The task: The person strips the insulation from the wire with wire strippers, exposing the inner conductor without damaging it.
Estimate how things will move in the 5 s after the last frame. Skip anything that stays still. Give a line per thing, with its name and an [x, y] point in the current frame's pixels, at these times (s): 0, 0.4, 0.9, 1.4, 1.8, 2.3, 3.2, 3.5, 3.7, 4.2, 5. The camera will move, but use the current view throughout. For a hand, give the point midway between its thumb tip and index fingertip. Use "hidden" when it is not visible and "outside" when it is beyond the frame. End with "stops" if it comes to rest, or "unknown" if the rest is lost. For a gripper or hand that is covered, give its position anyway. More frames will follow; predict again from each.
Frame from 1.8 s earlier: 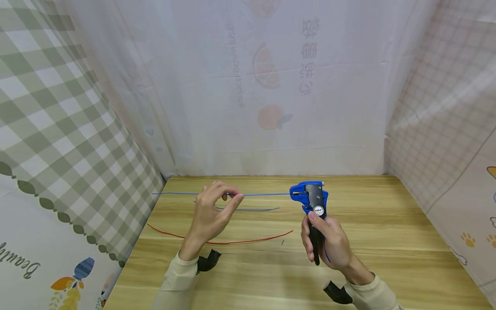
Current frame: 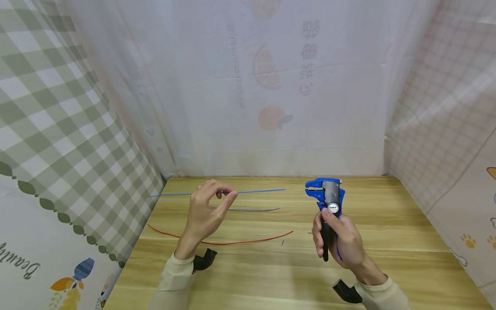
blue and black wire stripper: [332, 207] [338, 206] [342, 206] [347, 206] stops
long blue wire: [219, 193] [221, 195] [224, 197] [227, 200] [228, 204] [228, 207] [226, 216] [225, 219] [225, 220] stops
left hand: [240, 195] [242, 198] [246, 200] [250, 202] [251, 206] [253, 209] [257, 219] stops
right hand: [328, 223] [332, 223] [337, 221] [341, 221] stops

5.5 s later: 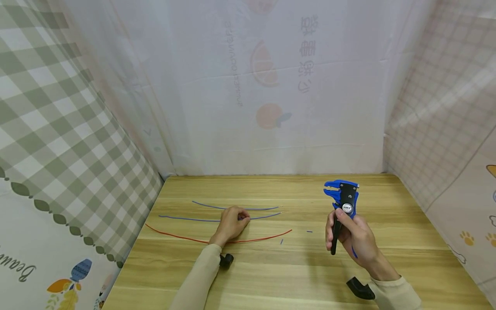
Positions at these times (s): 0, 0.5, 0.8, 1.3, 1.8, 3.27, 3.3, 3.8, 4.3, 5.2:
blue and black wire stripper: [346, 207] [345, 209] [343, 209] [340, 210] [339, 212] [338, 211] [338, 211] [338, 211] [336, 211] [329, 213]
red wire: [218, 242] [218, 242] [218, 242] [218, 242] [218, 242] [219, 241] [219, 240] [220, 236] [218, 227] [220, 211]
left hand: [254, 220] [254, 219] [252, 222] [254, 229] [256, 240] [254, 242] [254, 242] [251, 235] [246, 225] [239, 211]
right hand: [342, 221] [340, 223] [338, 223] [334, 224] [333, 226] [332, 225] [332, 225] [332, 226] [331, 226] [324, 230]

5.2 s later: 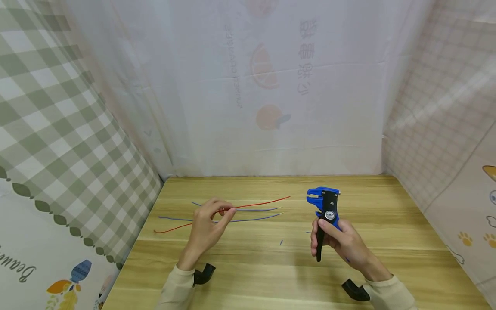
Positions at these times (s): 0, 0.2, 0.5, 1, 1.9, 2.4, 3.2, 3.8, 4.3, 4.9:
blue and black wire stripper: [328, 214] [326, 215] [326, 217] [324, 218] [319, 219] [317, 219] [317, 216] stops
right hand: [324, 230] [322, 232] [320, 233] [319, 236] [314, 238] [312, 236] [313, 233] stops

